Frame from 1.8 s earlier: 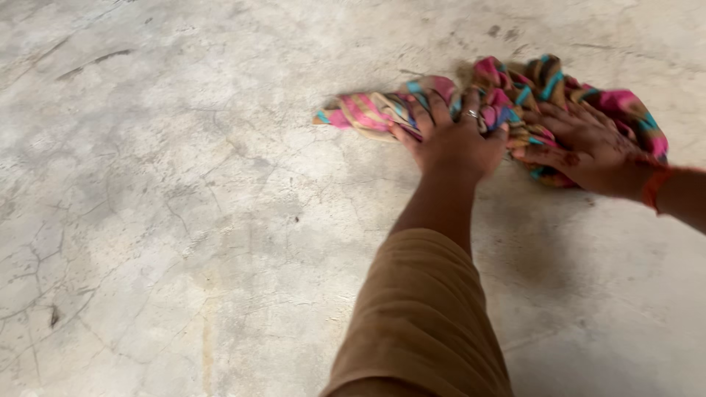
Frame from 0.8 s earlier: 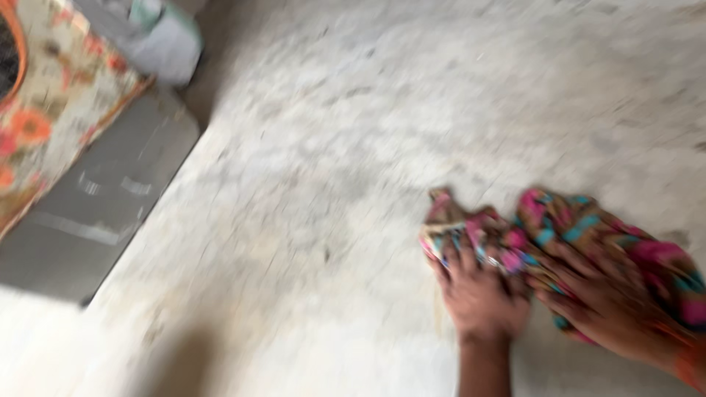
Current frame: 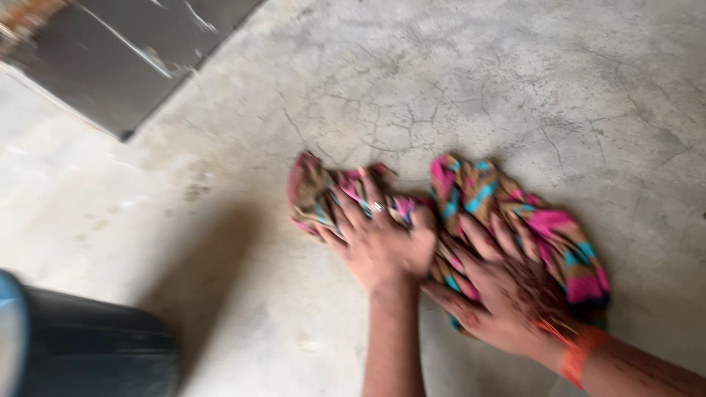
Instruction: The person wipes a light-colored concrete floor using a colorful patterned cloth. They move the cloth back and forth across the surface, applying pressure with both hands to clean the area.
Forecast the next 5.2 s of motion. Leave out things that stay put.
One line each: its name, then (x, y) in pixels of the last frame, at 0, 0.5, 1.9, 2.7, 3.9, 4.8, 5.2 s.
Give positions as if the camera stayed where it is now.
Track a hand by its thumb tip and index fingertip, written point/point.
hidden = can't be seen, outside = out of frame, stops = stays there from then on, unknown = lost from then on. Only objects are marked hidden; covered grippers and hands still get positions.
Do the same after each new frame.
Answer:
colorful patterned cloth: (452, 221) (418, 143) (461, 166) outside outside (598, 111) (452, 157)
left hand: (420, 212)/(359, 169) (392, 132)/(343, 104) (448, 165)/(391, 133) outside/(680, 167) outside (576, 134)/(543, 109) (427, 168)/(397, 146)
right hand: (432, 293)/(440, 229) (406, 197)/(409, 148) (468, 221)/(473, 173) outside outside (593, 149)/(607, 98) (458, 195)/(468, 153)

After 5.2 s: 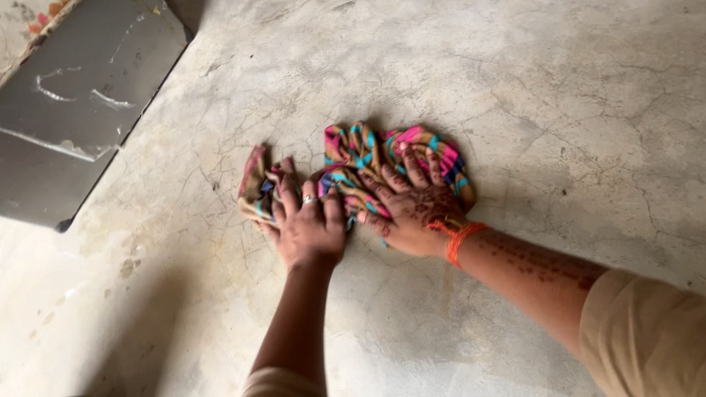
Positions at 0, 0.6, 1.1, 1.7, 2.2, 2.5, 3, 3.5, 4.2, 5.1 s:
colorful patterned cloth: (353, 180) (354, 216) (435, 218) (658, 184) (558, 203) (471, 206) (381, 214) (462, 158) outside outside
left hand: (332, 196)/(307, 179) (343, 234)/(317, 205) (434, 237)/(395, 195) (644, 210)/(613, 154) (511, 218)/(514, 166) (426, 225)/(418, 181) (344, 234)/(325, 202) (445, 190)/(420, 145) outside outside
right hand: (360, 216)/(367, 173) (376, 262)/(377, 213) (477, 265)/(475, 211) (671, 269)/outside (571, 255)/(600, 193) (478, 252)/(493, 192) (405, 256)/(407, 211) (507, 188)/(498, 144) outside outside

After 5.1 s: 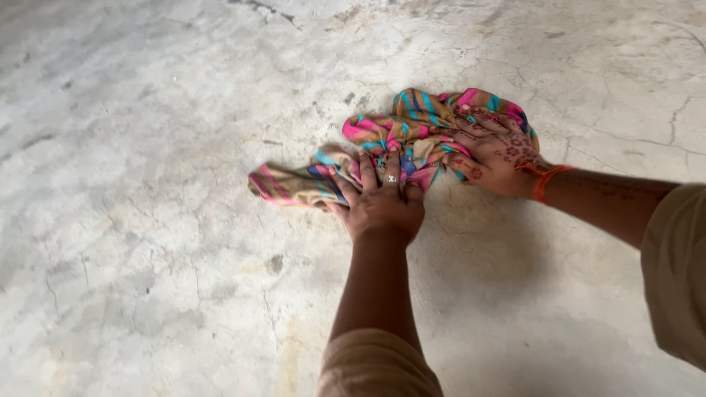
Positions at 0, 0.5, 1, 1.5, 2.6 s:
colorful patterned cloth: (410, 146) (386, 215) (243, 314) outside outside
left hand: (413, 186)/(393, 154) (368, 276)/(355, 226) (213, 389)/(199, 331) outside outside
right hand: (453, 163)/(442, 131) (417, 257)/(417, 208) (286, 347)/(287, 305) outside outside

